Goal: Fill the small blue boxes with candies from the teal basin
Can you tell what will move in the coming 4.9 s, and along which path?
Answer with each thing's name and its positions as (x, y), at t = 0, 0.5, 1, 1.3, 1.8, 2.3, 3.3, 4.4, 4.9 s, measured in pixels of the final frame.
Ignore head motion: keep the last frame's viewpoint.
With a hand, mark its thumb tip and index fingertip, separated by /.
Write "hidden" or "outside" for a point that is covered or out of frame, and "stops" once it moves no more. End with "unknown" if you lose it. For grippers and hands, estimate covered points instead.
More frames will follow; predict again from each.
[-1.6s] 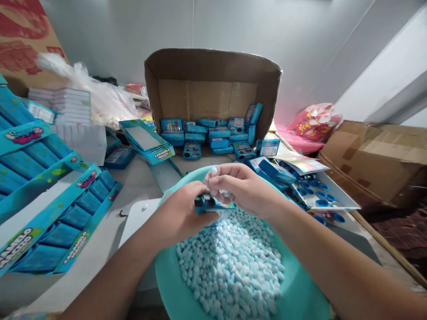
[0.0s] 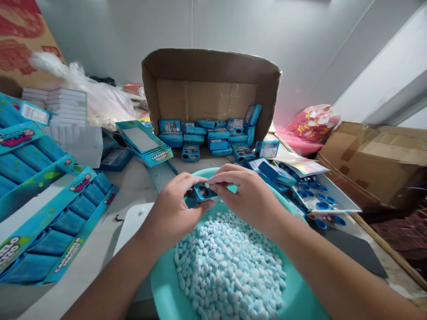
small blue candy box: (202, 194) (198, 188) (142, 181) (78, 218) (49, 257) (104, 226) (138, 220) (160, 200) (162, 192)
handful of pale blue candies: (207, 186) (198, 191) hidden hidden hidden hidden hidden hidden hidden
left hand: (212, 200)/(212, 182) (213, 196)/(208, 177) (140, 183)/(104, 154) (59, 231)/outside outside (77, 249)/(48, 260) (64, 277)/(74, 260) (155, 214)/(184, 205) (159, 208)/(185, 198)
right hand: (215, 183)/(206, 190) (204, 190)/(196, 184) (197, 206)/(192, 184) (187, 223)/(179, 220) (115, 229)/(121, 214) (150, 188)/(155, 193) (221, 239)/(223, 245) (231, 225)/(227, 225) (233, 219)/(230, 222)

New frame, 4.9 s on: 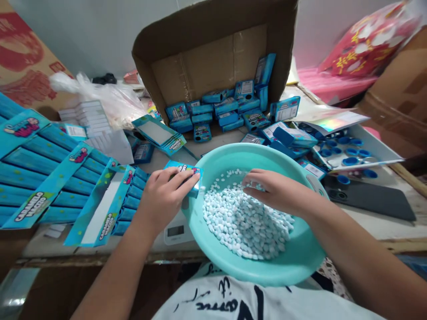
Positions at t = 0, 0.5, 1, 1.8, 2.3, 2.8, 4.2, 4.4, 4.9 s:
small blue candy box: (183, 176) (164, 190) (167, 194) (167, 194) (170, 192) (176, 189) (169, 192) stops
left hand: (184, 188)/(202, 178) (170, 196)/(159, 183) (145, 204)/(149, 183) (141, 193)/(151, 187) (169, 200)/(163, 187) (171, 198)/(182, 183) unknown
right hand: (245, 189)/(243, 191) (245, 189)/(243, 192) (251, 229)/(236, 210) (241, 200)/(246, 203) (244, 196)/(245, 200) (244, 196)/(245, 200) (244, 199)/(249, 199) (245, 199)/(249, 201) (247, 191)/(251, 191)

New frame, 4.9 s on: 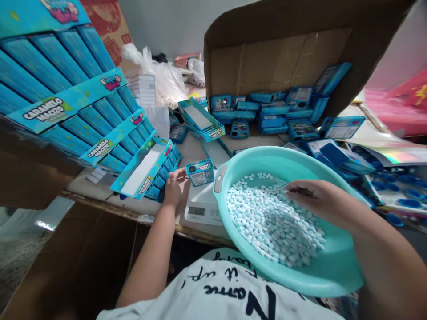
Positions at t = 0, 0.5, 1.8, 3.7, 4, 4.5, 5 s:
small blue candy box: (200, 172) (200, 172) (225, 168) hidden (201, 173) stops
left hand: (171, 171)/(187, 169) (168, 173)/(176, 168) (221, 177)/(238, 172) unknown
right hand: (282, 193)/(283, 195) (284, 194)/(282, 197) (288, 197)/(281, 199) (284, 215)/(275, 203) (284, 218)/(277, 211) (285, 201)/(283, 203) (284, 202)/(280, 203)

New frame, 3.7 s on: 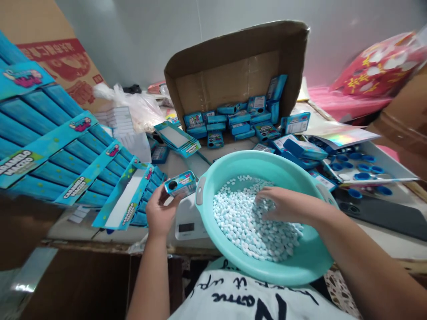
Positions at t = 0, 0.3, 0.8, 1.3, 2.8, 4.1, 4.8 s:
right hand: (265, 213)/(256, 204) (266, 216)/(259, 211) (262, 200)/(262, 202) (262, 201)/(260, 202) (262, 199)/(261, 202) (261, 209)/(255, 200) (264, 210)/(256, 199)

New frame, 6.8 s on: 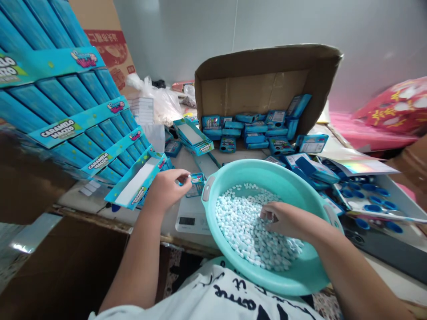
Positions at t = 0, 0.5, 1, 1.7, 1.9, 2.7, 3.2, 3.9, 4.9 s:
small blue candy box: (194, 185) (194, 185) (194, 185) (194, 185) (194, 185) (143, 150) (146, 151) (152, 155) (148, 153)
left hand: (190, 179)/(193, 178) (184, 177)/(186, 175) (267, 262)/(264, 257) (259, 255)/(264, 258) (263, 236)/(259, 235) (146, 147)/(133, 142) (159, 155)/(149, 153) (168, 165)/(162, 169) (162, 166)/(161, 164)

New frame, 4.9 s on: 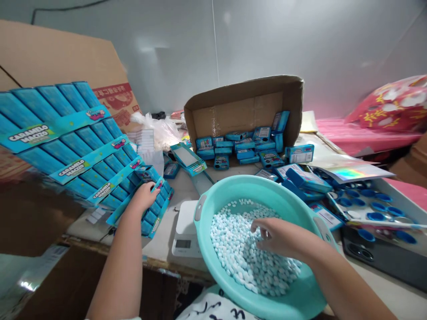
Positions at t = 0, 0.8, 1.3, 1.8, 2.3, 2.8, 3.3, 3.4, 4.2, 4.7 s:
small blue candy box: (222, 162) (222, 156) (228, 154) (224, 196) (229, 192) (234, 192) (233, 194) (234, 194) (224, 181) (228, 188)
left hand: (159, 189)/(158, 187) (228, 164)/(231, 158) (232, 158)/(228, 150) (226, 197)/(221, 186) (233, 194)/(230, 181) (234, 199)/(231, 189) (234, 200)/(231, 192) (234, 200)/(230, 191) (227, 188)/(220, 178) (228, 192)/(224, 184)
right hand: (260, 245)/(253, 233) (261, 277)/(250, 259) (259, 266)/(246, 242) (246, 284)/(235, 268) (227, 248)/(217, 220) (252, 286)/(238, 260) (254, 249)/(256, 212) (253, 261)/(257, 222) (226, 221)/(229, 204) (229, 276)/(215, 231)

